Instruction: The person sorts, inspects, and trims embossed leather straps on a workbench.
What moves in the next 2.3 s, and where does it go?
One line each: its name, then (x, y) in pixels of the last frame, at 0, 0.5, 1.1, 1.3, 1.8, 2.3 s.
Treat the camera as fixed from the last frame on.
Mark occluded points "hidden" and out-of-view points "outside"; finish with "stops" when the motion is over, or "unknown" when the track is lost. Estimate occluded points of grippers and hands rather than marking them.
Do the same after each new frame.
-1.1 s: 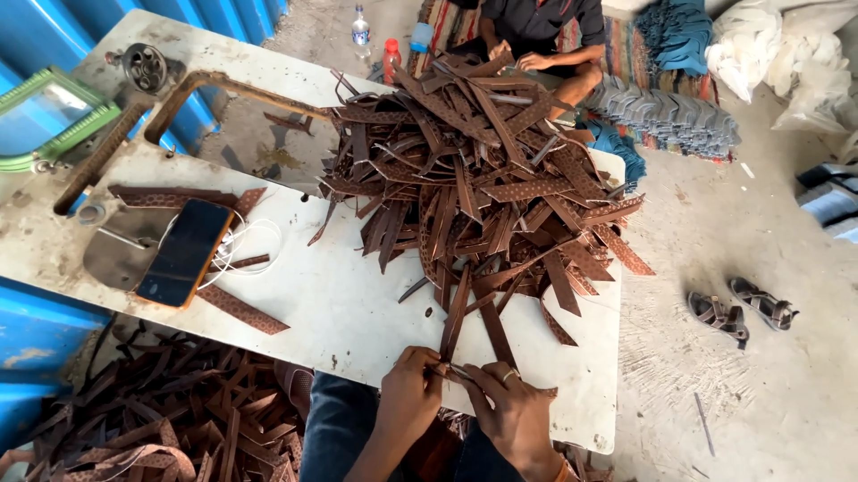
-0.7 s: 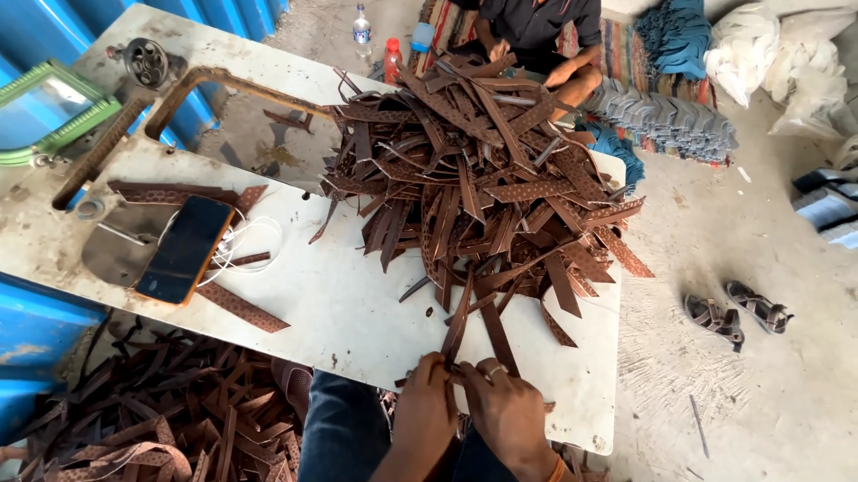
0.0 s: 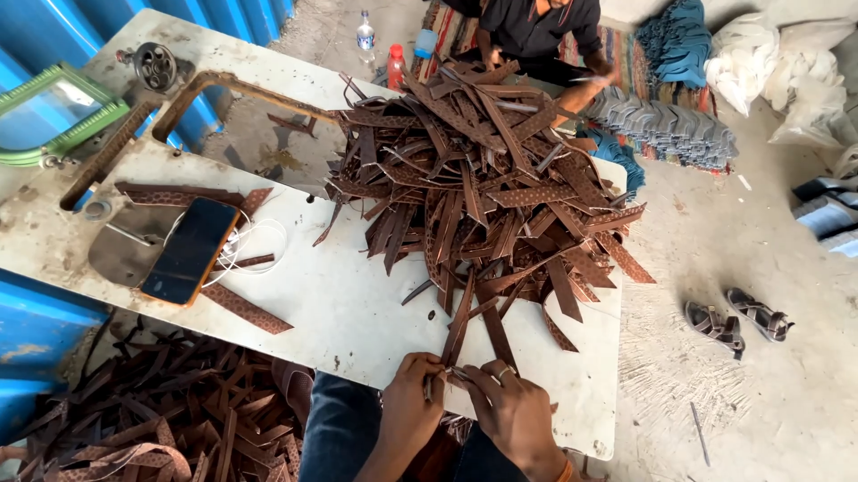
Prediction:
brown embossed leather strap: (448, 379) (452, 379) (452, 381) (445, 378) (451, 359) (436, 371)

